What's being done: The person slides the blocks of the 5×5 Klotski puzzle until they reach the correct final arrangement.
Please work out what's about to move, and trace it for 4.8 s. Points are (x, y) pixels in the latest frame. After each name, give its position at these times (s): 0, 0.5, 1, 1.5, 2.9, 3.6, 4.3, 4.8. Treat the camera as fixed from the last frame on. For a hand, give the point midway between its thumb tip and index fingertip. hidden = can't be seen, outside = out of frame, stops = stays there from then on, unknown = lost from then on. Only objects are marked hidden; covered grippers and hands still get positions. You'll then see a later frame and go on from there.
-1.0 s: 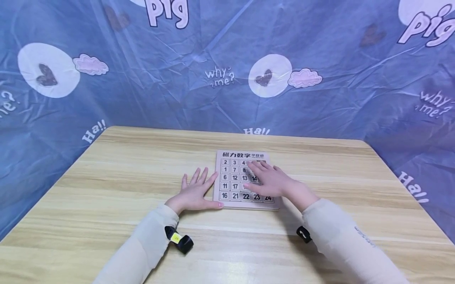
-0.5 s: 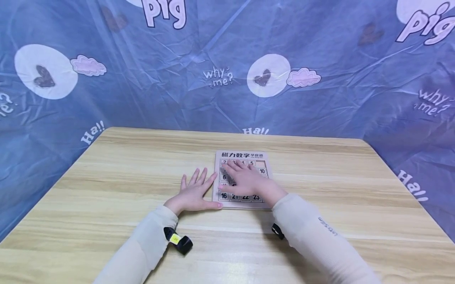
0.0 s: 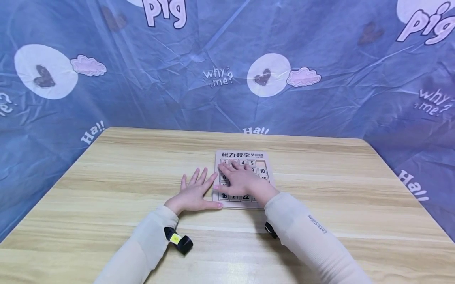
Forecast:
number 5 tile: (252, 163) (259, 163) stops
number 16 tile: (224, 196) (224, 196) (224, 196) (224, 196) (224, 188) stops

